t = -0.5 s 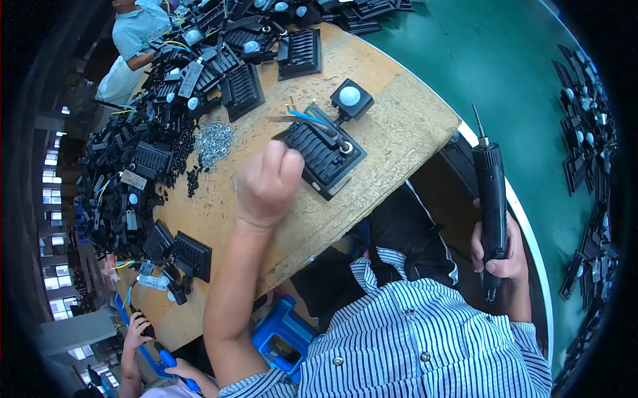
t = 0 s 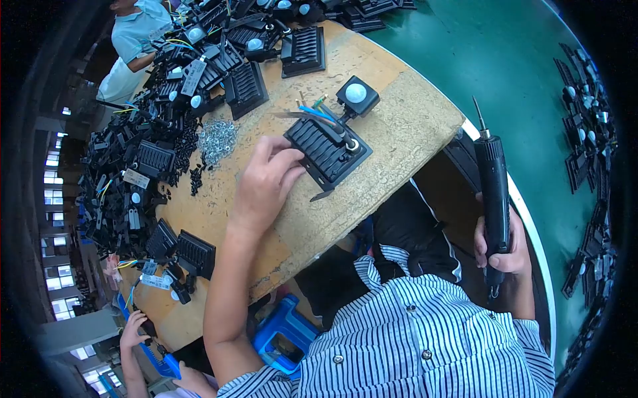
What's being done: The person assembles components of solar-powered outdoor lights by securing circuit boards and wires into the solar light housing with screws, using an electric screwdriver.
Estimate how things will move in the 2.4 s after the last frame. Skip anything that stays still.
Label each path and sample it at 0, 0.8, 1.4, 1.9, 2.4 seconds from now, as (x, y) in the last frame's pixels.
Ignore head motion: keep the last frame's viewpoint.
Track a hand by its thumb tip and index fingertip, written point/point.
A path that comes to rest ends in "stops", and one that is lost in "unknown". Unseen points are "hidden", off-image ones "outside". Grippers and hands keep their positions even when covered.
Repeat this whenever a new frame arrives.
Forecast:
black U-shaped metal bracket: (310, 174) (295, 171) (313, 173) (309, 167) (309, 163)
left hand: (299, 170)/(296, 157) (275, 152)/(280, 139) (297, 168)/(293, 166) (293, 154)/(288, 146) (305, 162)/(296, 127)

